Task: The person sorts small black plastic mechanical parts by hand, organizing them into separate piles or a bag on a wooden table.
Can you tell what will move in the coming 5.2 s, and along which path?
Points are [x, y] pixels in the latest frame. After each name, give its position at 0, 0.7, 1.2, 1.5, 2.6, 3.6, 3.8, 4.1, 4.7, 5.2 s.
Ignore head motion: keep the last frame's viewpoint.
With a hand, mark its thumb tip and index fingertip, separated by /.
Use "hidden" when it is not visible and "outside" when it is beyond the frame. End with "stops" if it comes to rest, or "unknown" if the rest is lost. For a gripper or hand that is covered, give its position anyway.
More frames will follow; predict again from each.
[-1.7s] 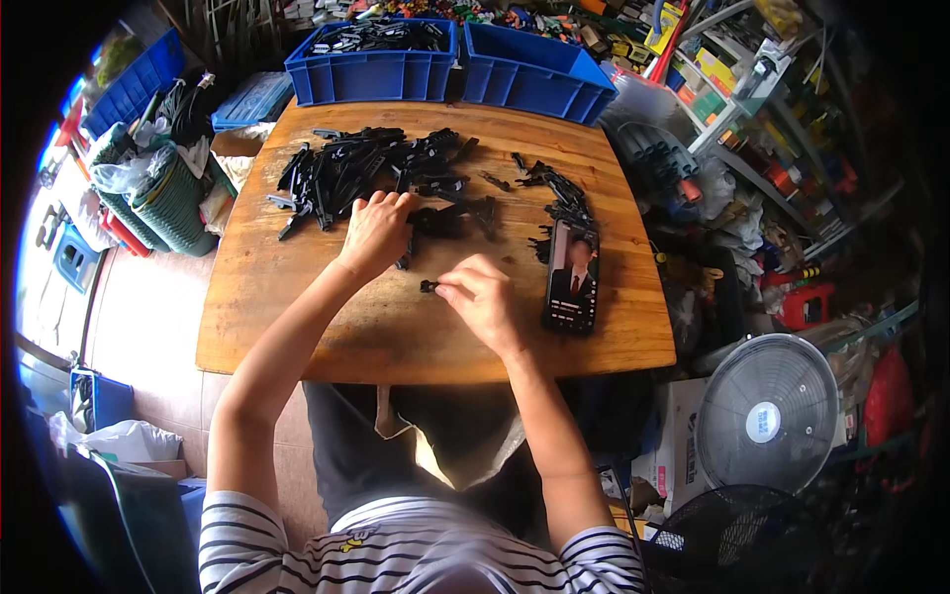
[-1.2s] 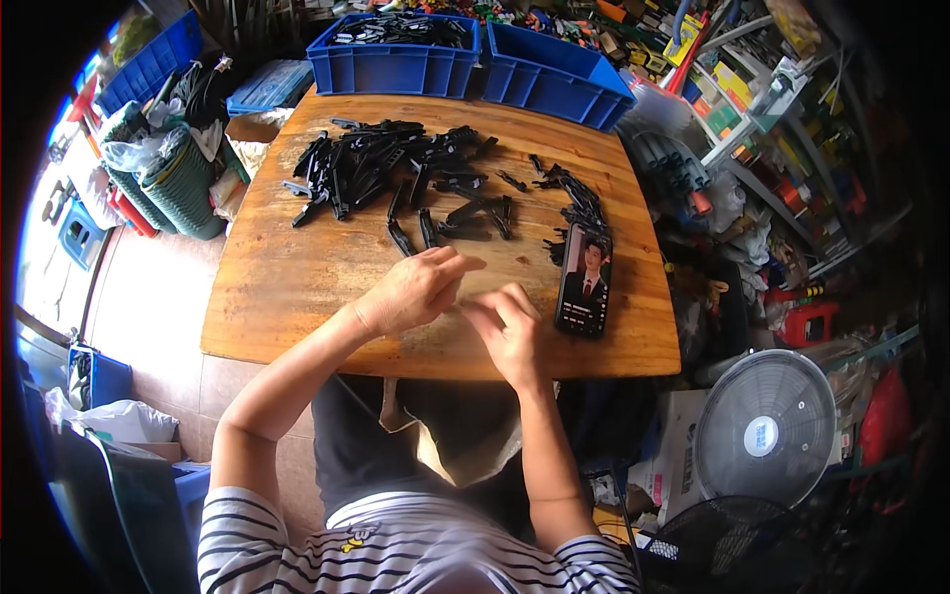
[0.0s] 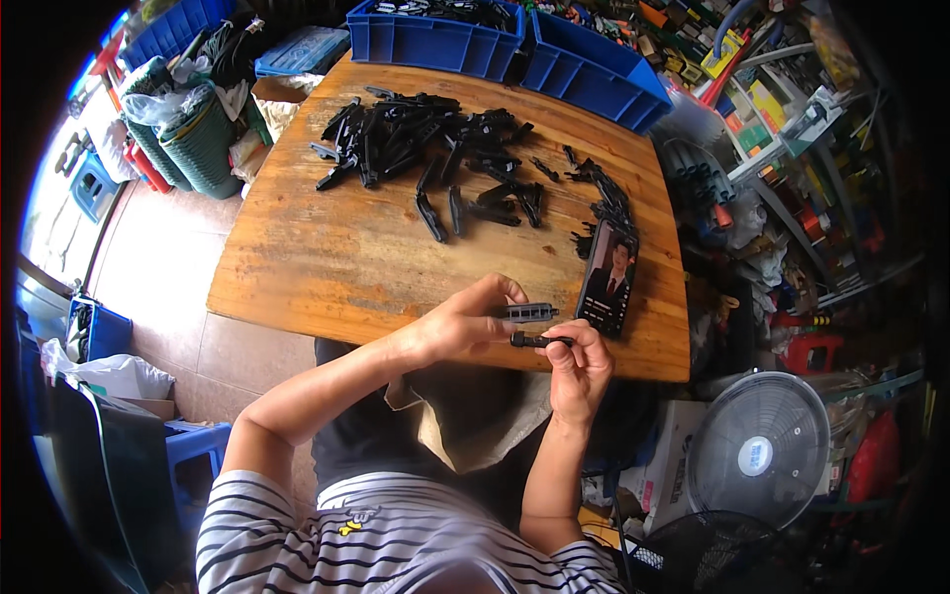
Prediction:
black plastic housing: [525, 312] [528, 323] [530, 340] hidden hidden hidden hidden hidden hidden hidden
black plastic housing: [430, 217] [430, 217] [430, 217] [430, 217] [501, 272] [523, 314] [528, 322] hidden hidden hidden
black plastic housing: [456, 211] [456, 211] [456, 211] [456, 211] [456, 211] [456, 211] [456, 211] [456, 211] [450, 231] [506, 290]
small black plastic lever: hidden hidden hidden hidden hidden [516, 271] [516, 271] [516, 271] [498, 285] [524, 321]
left hand: [514, 307]/[515, 313] [523, 355]/[503, 327] [524, 363]/[509, 335] [425, 234]/[447, 219] [473, 294]/[472, 288] [509, 343]/[489, 323] [515, 352]/[497, 335] [450, 241]/[469, 224] [429, 238]/[449, 218] [489, 309]/[486, 295]
right hand: [547, 347]/[550, 336] [533, 338]/[542, 325] [533, 352]/[553, 325] [496, 383]/[506, 365] [513, 287]/[515, 257] [525, 328]/[544, 299] [524, 336]/[549, 307] [500, 383]/[515, 362] [501, 298]/[506, 289] [520, 330]/[528, 313]

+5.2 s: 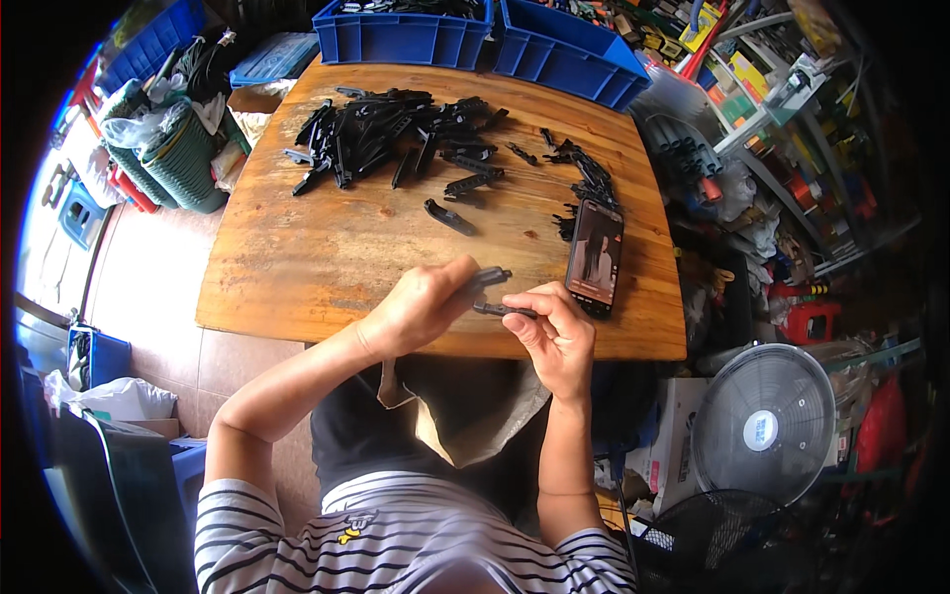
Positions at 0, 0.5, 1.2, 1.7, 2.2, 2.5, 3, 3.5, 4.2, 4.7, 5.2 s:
black plastic housing: [484, 279] [498, 298] [507, 322] [509, 326] hidden hidden hidden hidden hidden hidden hidden
small black plastic lever: [502, 309] [502, 318] [517, 327] [522, 332] hidden hidden hidden hidden hidden hidden hidden
pile of black plastic housings: [386, 137] [386, 137] [386, 137] [386, 137] [386, 137] [386, 137] [373, 159] [394, 199] [382, 184] [422, 187] [418, 193]
pile of small black levers: [585, 175] [585, 175] [585, 175] [585, 175] [585, 175] [572, 178] [531, 200] [543, 196] [539, 211] stops
left hand: [470, 299]/[466, 285] [488, 338]/[475, 307] [502, 345]/[492, 319] [499, 352]/[496, 324] [464, 406]/[470, 379] [468, 288]/[475, 250] [311, 113]/[319, 100] [397, 137]/[410, 131] [432, 269]/[452, 243] [435, 97]/[428, 70] [418, 142]/[432, 132]
right hand: [502, 319]/[508, 300] [495, 325]/[502, 305] [504, 337]/[522, 312] [503, 344]/[514, 320] [621, 185]/[623, 175] [568, 175]/[585, 165] [502, 100]/[515, 106] [452, 139]/[452, 141] [487, 194]/[495, 176] [490, 278]/[494, 263] [490, 279]/[493, 260]

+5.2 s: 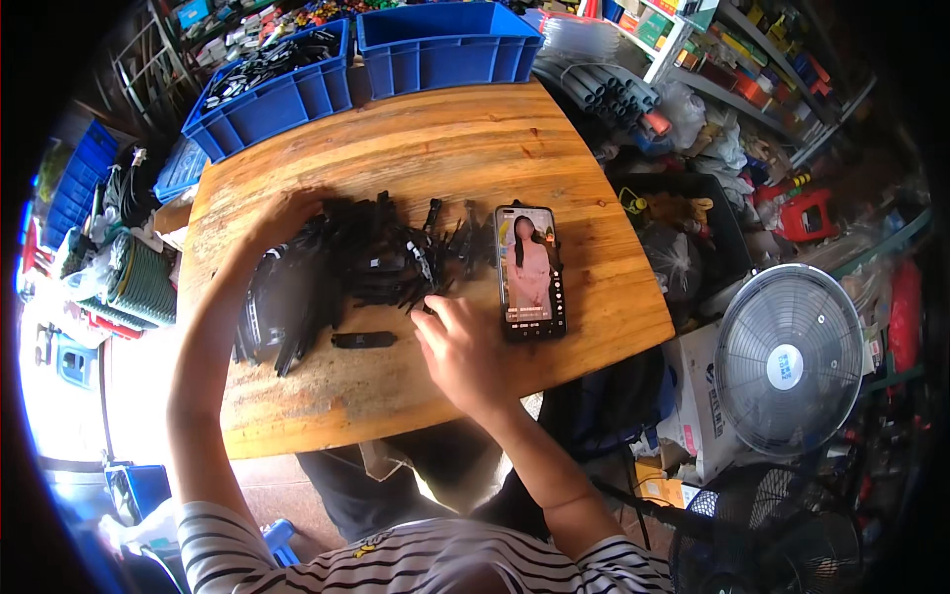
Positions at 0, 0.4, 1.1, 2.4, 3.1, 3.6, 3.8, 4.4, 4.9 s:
black plastic housing: [364, 340] [364, 340] [372, 348] [433, 394] [445, 406] hidden hidden hidden hidden
pile of black plastic housings: [327, 270] [288, 291] stops
black plastic housing: hidden hidden hidden hidden hidden hidden hidden [299, 385] [420, 384]
left hand: [316, 209]/[328, 192] [313, 276]/[315, 257] [374, 362]/[365, 346] [438, 419]/[413, 400] [442, 430]/[426, 409] [303, 360]/[286, 331] [292, 365]/[271, 317] [288, 399]/[287, 378] [415, 414]/[405, 389]
right hand: [423, 335]/[418, 315] [443, 342]/[427, 329] [434, 375]/[428, 364] [439, 408]/[441, 365] [442, 424]/[451, 395] [414, 343]/[405, 330] [408, 308]/[404, 292] [431, 359]/[430, 347] [426, 418]/[427, 395]

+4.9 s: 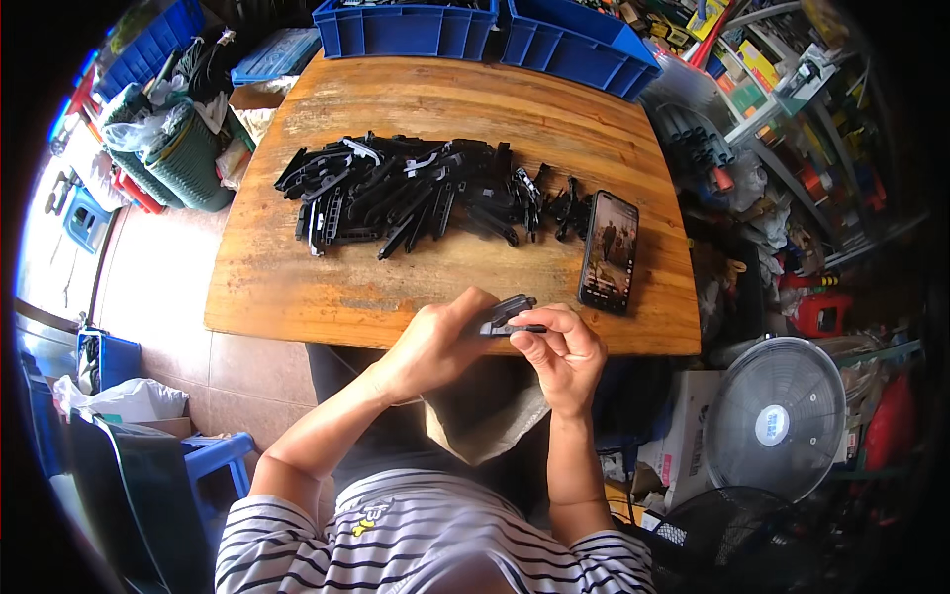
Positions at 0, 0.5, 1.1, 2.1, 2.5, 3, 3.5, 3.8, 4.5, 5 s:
black plastic housing: [506, 310] [512, 314] [511, 333] [510, 334] hidden hidden hidden hidden hidden hidden
black plastic housing: hidden hidden hidden hidden hidden [415, 255] [416, 234] [424, 245] [506, 298] [509, 310]
small black plastic lever: hidden hidden hidden hidden hidden hidden hidden [488, 260] [513, 313] [522, 323]
left hand: [490, 338]/[490, 311] [503, 349]/[491, 316] [504, 359]/[497, 332] [493, 351]/[490, 328] [415, 282]/[433, 261] [427, 271]/[431, 253] [418, 240]/[428, 243] [435, 265]/[441, 262] [492, 333]/[472, 314] [499, 341]/[481, 318]
right hand: [511, 338]/[520, 317] [509, 339]/[523, 320] [513, 345]/[523, 313] [502, 342]/[507, 323] [497, 383]/[496, 367] [500, 257]/[505, 245] [460, 236]/[465, 226] [487, 273]/[487, 250] [505, 327]/[514, 301] [502, 331]/[515, 288]

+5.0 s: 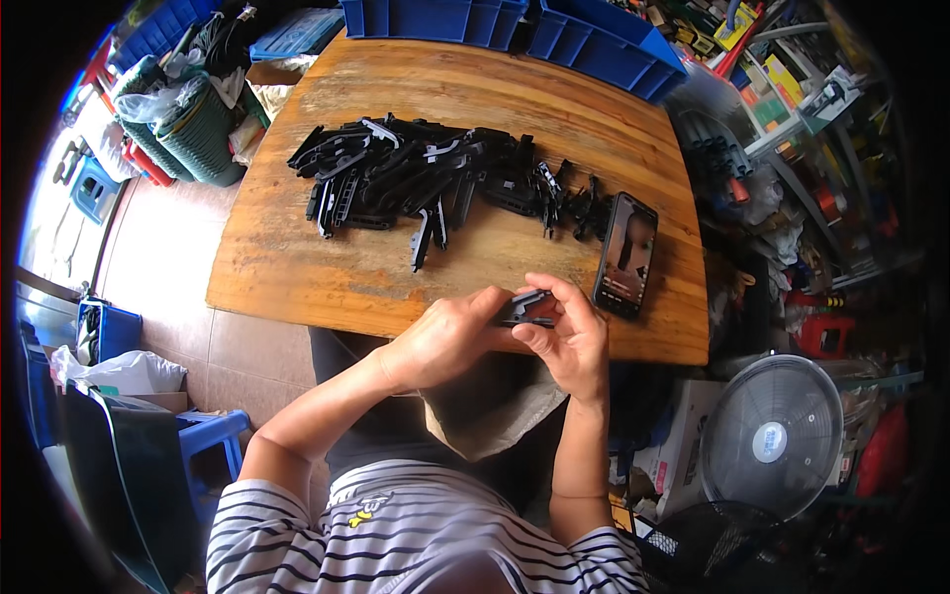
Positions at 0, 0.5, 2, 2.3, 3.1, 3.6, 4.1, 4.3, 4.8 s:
black plastic housing: [521, 306] [522, 305] [522, 329] [516, 368] hidden hidden hidden hidden hidden
black plastic housing: [420, 241] [420, 241] [420, 241] [429, 242] [454, 247] [534, 304] [531, 322] [534, 331] hidden
small black plastic lever: hidden hidden hidden hidden [521, 289] [545, 319] [546, 329] [547, 337] hidden
left hand: [509, 336]/[491, 312] [508, 334]/[496, 310] [507, 353]/[504, 325] [415, 267]/[444, 246] [455, 275]/[458, 254] [518, 337]/[498, 312] [515, 352]/[502, 325] [518, 353]/[516, 326] [450, 243]/[445, 229]
right hand: [514, 327]/[529, 283] [514, 329]/[537, 278] [519, 342]/[527, 321] [518, 372]/[523, 351] [511, 295]/[523, 281] [527, 327]/[545, 309] [520, 338]/[542, 307] [522, 346]/[543, 317] [543, 233]/[540, 214]

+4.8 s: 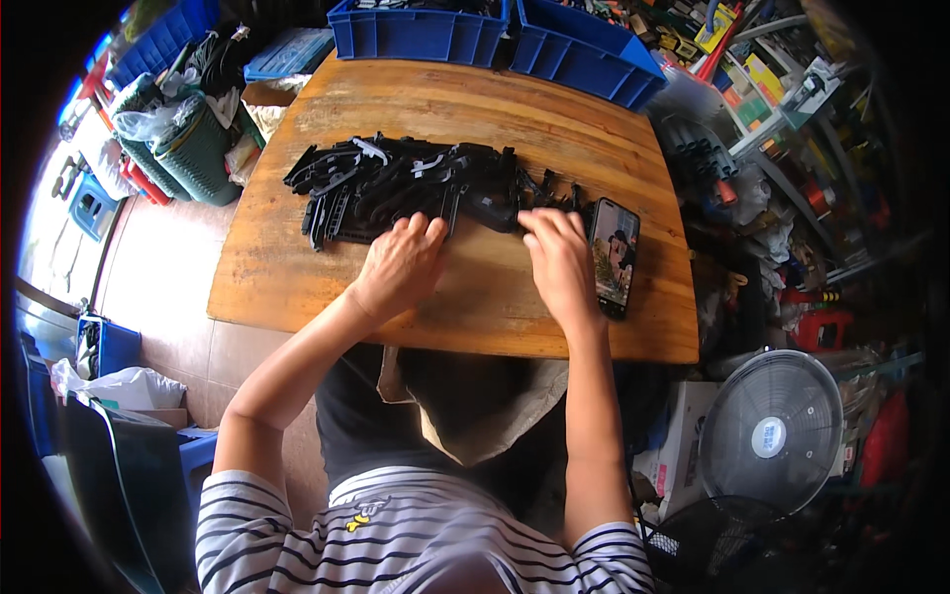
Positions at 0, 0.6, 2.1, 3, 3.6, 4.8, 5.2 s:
black plastic housing: [438, 244] [453, 256] [520, 316] [515, 342] [485, 383] hidden hidden
small black plastic lever: hidden [526, 235] [538, 321] hidden hidden hidden hidden
black plastic housing: hidden [449, 213] [449, 213] [449, 213] hidden [504, 298] [508, 311]
left hand: [439, 254]/[434, 241] [425, 268]/[438, 256] [512, 338]/[505, 317] [494, 364]/[503, 328] [446, 251]/[466, 229] [505, 331]/[485, 305] [504, 340]/[487, 316]
right hand: [528, 241]/[524, 223] [532, 249]/[534, 236] [517, 330]/[534, 296] [508, 359]/[527, 332] [491, 388]/[499, 369] [509, 319]/[516, 304] [510, 321]/[524, 292]

